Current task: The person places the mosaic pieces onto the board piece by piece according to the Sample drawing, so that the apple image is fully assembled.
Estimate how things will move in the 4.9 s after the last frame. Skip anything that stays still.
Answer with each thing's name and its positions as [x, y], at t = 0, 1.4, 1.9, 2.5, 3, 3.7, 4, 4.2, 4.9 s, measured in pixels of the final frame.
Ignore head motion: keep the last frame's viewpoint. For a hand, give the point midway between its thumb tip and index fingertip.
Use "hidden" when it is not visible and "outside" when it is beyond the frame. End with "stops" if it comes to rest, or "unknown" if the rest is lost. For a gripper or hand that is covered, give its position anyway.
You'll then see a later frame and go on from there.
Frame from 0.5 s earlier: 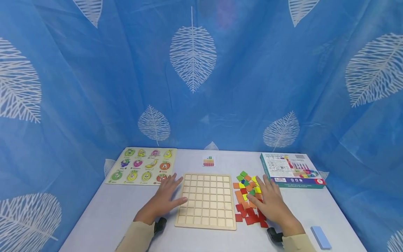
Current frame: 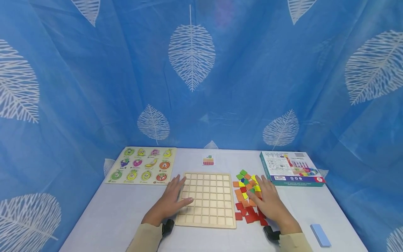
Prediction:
left hand: [189, 188] [191, 198] stops
right hand: [253, 186] [249, 180] [245, 181] [245, 182] [245, 182] [246, 184] [247, 185] [247, 183] [239, 178]

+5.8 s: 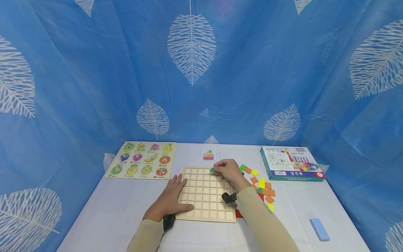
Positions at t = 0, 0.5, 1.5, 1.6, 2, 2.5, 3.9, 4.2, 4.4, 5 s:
light green square mosaic tile: [244, 167] [244, 167] [244, 167] [244, 167] [244, 167] [244, 167] [242, 167] [242, 167] [242, 167] [233, 167]
right hand: [215, 168] [211, 168] [209, 169] [212, 169] [228, 170] [254, 166] [244, 169] [243, 169] [243, 169] [234, 168]

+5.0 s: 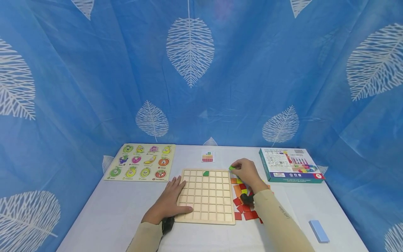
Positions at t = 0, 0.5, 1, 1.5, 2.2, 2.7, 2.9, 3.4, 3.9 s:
light green square mosaic tile: [232, 169] [217, 173] [212, 174] stops
right hand: [233, 169] [218, 174] [214, 175] [213, 174] [231, 169] [239, 172] stops

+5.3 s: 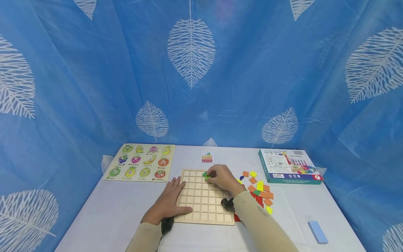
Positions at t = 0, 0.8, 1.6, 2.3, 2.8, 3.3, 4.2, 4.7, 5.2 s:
dark green rounded mosaic tile: [257, 193] [257, 193] [257, 193] [257, 193] [257, 193] [257, 194] [256, 192] [255, 188] [244, 185]
right hand: [207, 179] [205, 181] [234, 178] [254, 187] [258, 195] [258, 196] [252, 195] [250, 192] [240, 190]

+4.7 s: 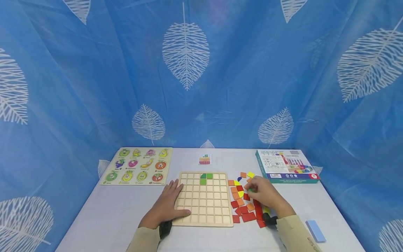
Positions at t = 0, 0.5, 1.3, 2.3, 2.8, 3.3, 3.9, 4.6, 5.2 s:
dark green rounded mosaic tile: [253, 189] [242, 186] [218, 180] [209, 181] stops
right hand: [247, 193] [238, 191] [216, 182] [211, 180] [212, 180] [213, 180] [216, 181] [231, 179] [247, 178]

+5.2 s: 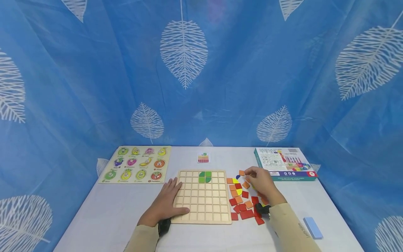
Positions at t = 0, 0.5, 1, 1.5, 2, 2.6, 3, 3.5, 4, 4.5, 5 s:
small dark blue mosaic tile: [238, 176] [238, 177] [237, 176] [238, 175] [237, 176] [224, 176] [209, 179] [201, 181] [197, 181] [194, 180] [194, 179]
right hand: [246, 176] [238, 177] [237, 178] [238, 178] [238, 178] [225, 178] [211, 180] [203, 182] [198, 182] stops

